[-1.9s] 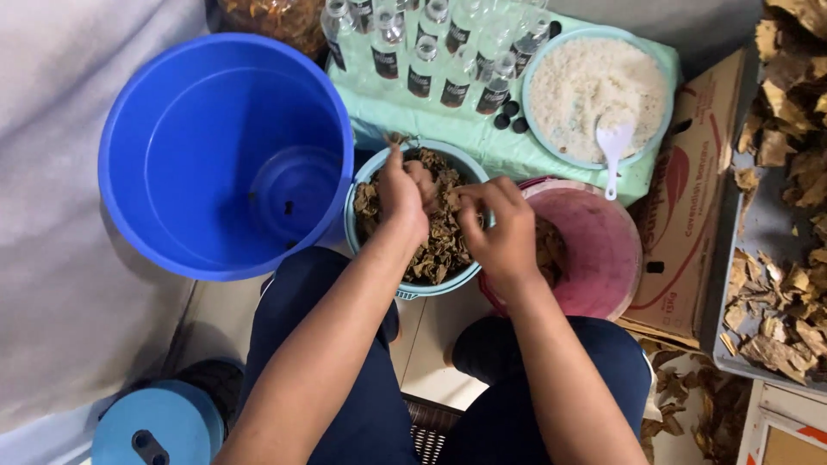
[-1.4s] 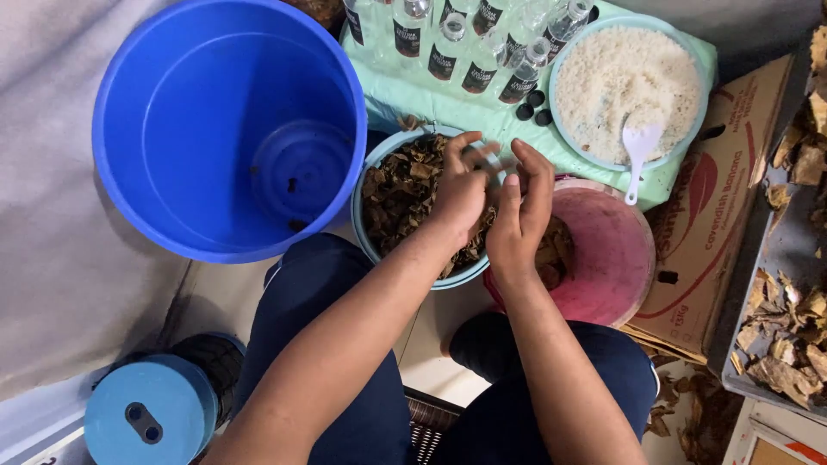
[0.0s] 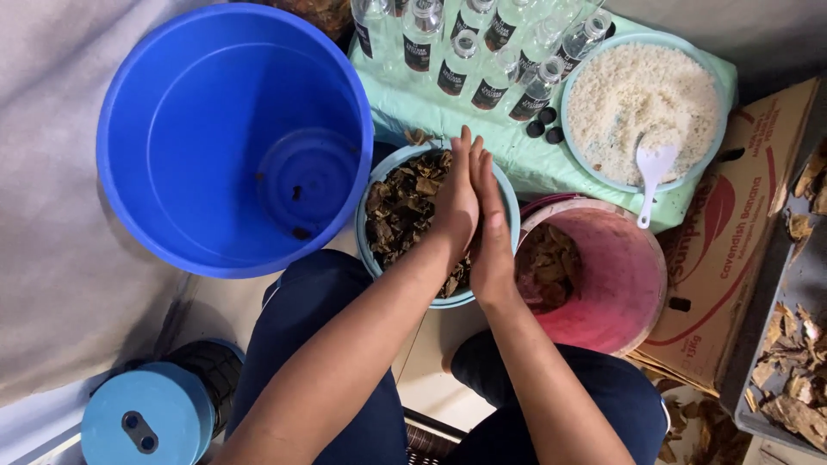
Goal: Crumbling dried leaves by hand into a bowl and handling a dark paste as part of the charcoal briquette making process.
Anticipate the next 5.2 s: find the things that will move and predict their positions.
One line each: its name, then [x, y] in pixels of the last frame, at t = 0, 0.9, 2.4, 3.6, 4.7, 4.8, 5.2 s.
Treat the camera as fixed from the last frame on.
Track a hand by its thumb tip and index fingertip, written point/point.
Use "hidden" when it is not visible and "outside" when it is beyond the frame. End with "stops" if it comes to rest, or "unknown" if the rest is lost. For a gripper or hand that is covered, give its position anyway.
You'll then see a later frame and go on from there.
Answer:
left hand: [453, 138]/[467, 129] [463, 146]/[470, 128] [561, 298]/[555, 298] [823, 356]/[756, 316] [769, 302]/[730, 329] [723, 307]/[703, 319] [559, 274]/[567, 267]
right hand: [497, 213]/[490, 150] [488, 194]/[484, 144] outside outside [824, 373]/outside [820, 373]/outside outside

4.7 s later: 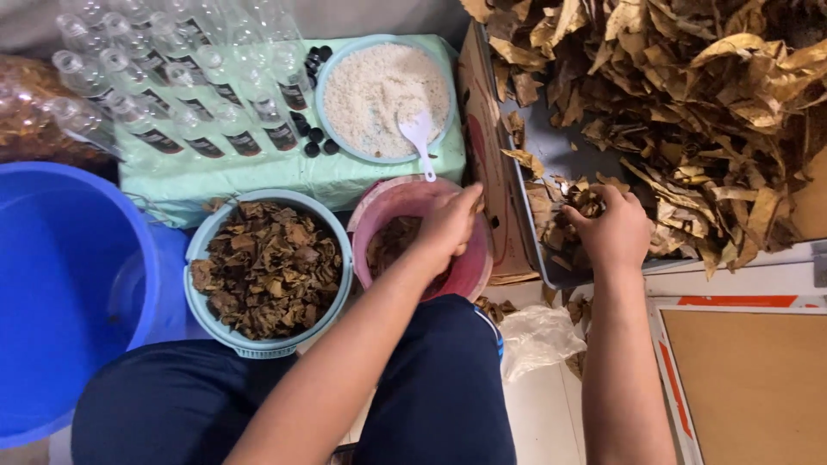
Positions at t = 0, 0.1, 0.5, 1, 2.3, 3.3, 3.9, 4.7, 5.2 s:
handful of dried leaves: [584, 201] [584, 200] [607, 192] [553, 163] [214, 232] hidden [252, 231] hidden hidden
left hand: [477, 182]/[467, 216] [457, 203]/[453, 220] [346, 247]/[357, 238] [305, 244]/[311, 262] [183, 198]/[214, 202] [220, 199]/[255, 181] [235, 210]/[263, 193] [195, 208]/[208, 169] [233, 211]/[239, 186]
right hand: [573, 207]/[599, 192] [579, 208]/[593, 194] [619, 191]/[616, 177] [561, 162]/[562, 154] [207, 252]/[180, 246] [215, 234]/[192, 199] [227, 204]/[198, 180] [244, 217]/[233, 175] [223, 221]/[214, 182]

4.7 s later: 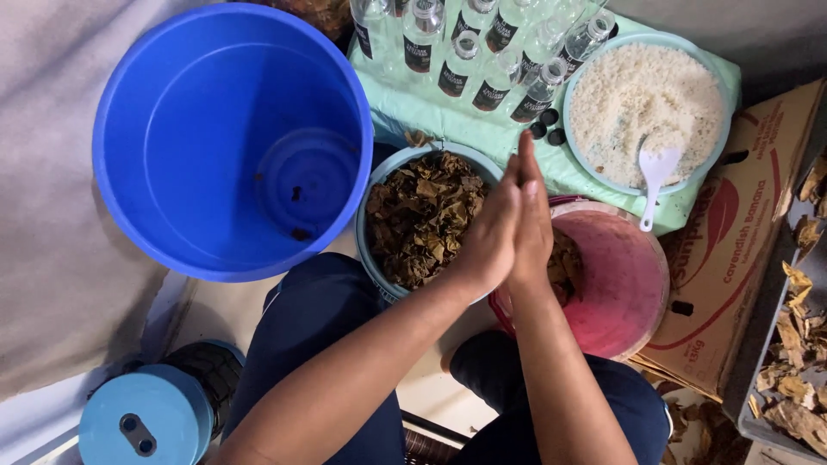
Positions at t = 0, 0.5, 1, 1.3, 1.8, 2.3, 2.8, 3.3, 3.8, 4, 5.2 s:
handful of dried leaves: hidden hidden hidden hidden hidden hidden outside outside outside outside [710, 330]
left hand: [512, 178]/[526, 137] [520, 191]/[520, 161] [503, 188]/[500, 174] [501, 184]/[495, 178] [482, 175]/[482, 189] [492, 212]/[497, 216] [516, 257]/[520, 261] [618, 327]/[627, 333] [751, 372]/[746, 368] outside/[772, 348] [720, 259]/[724, 317]
right hand: [521, 200]/[534, 152] [527, 205]/[523, 153] [485, 199]/[500, 162] [483, 204]/[500, 156] [472, 225]/[484, 188] [727, 271]/[750, 254] outside outside outside outside [746, 337]/[753, 328]

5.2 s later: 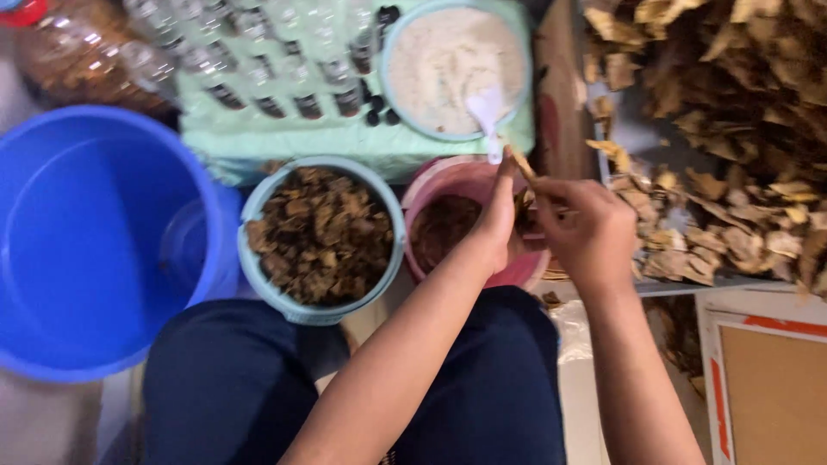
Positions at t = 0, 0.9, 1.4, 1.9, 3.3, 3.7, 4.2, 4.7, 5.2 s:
handful of dried leaves: [527, 207] [309, 204] [307, 181] hidden hidden hidden hidden hidden hidden
left hand: [509, 147]/[545, 192] [242, 146]/[303, 159] [323, 177]/[323, 155] [267, 163]/[270, 151] [278, 162]/[288, 159] [305, 163]/[341, 172] [282, 155]/[318, 157] [294, 166]/[327, 160] [307, 159]/[317, 158]
right hand: [544, 199]/[541, 188] [302, 172]/[291, 126] [308, 181]/[284, 146] [292, 196]/[274, 168] [329, 179]/[317, 208] [330, 180]/[323, 161] [307, 196]/[287, 160] [303, 173]/[284, 134] [311, 178]/[300, 147]

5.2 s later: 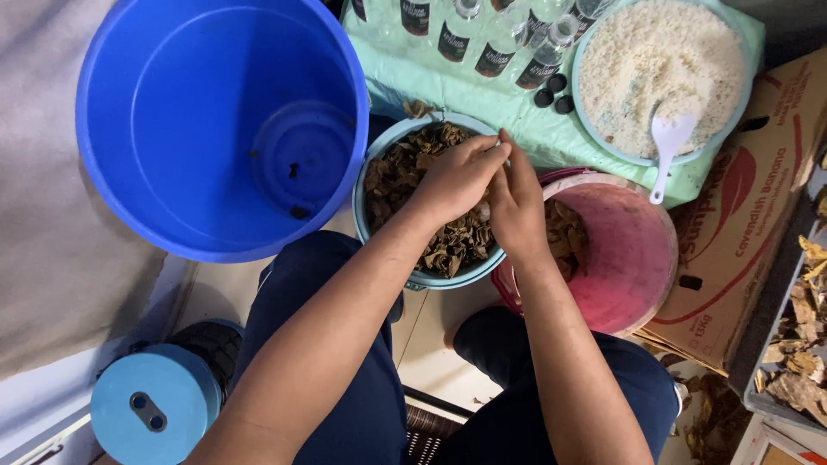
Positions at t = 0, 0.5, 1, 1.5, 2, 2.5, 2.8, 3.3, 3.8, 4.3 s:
left hand: [510, 145]/[500, 141] [505, 151]/[493, 144] [437, 204]/[424, 195] [423, 219]/[424, 201] [429, 232]/[426, 192] [477, 225]/[466, 242] [516, 248]/[504, 261] [523, 256]/[515, 252] [516, 257]/[508, 255] [536, 261]/[525, 264]
right hand: [499, 167]/[502, 126] [435, 236]/[431, 215] [434, 245]/[434, 208] [465, 240]/[462, 218] [484, 230]/[485, 217] [666, 251]/[666, 240] [780, 301]/[822, 297] outside outside outside

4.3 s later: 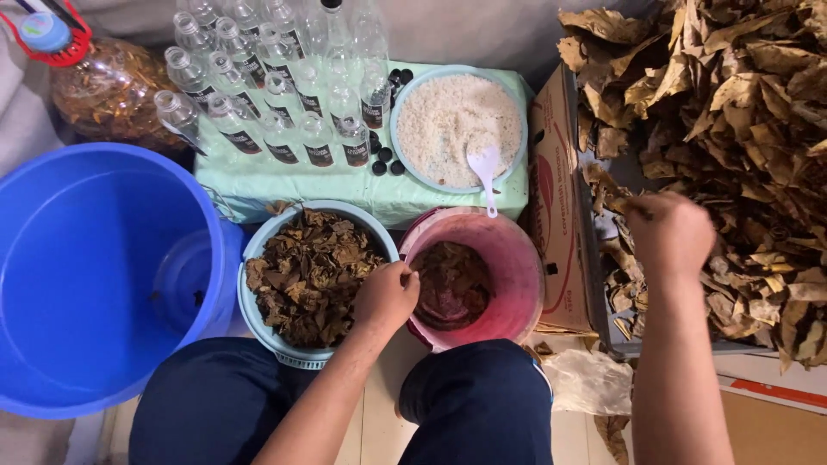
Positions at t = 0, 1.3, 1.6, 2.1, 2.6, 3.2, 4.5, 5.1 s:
handful of dried leaves: [628, 205] [338, 259] [332, 247] hidden hidden hidden hidden [346, 230]
left hand: [413, 278]/[409, 284] [294, 210]/[318, 233] [290, 208]/[316, 221] [335, 216]/[342, 199] [278, 211]/[306, 198] [276, 210]/[311, 195] [334, 222]/[366, 216] [333, 212]/[339, 206]
right hand: [634, 206]/[633, 197] [316, 254]/[312, 250] [327, 245]/[318, 231] [318, 239]/[306, 205] [313, 240]/[300, 204] [316, 235]/[298, 205] [337, 215]/[322, 179] [345, 243]/[348, 238]

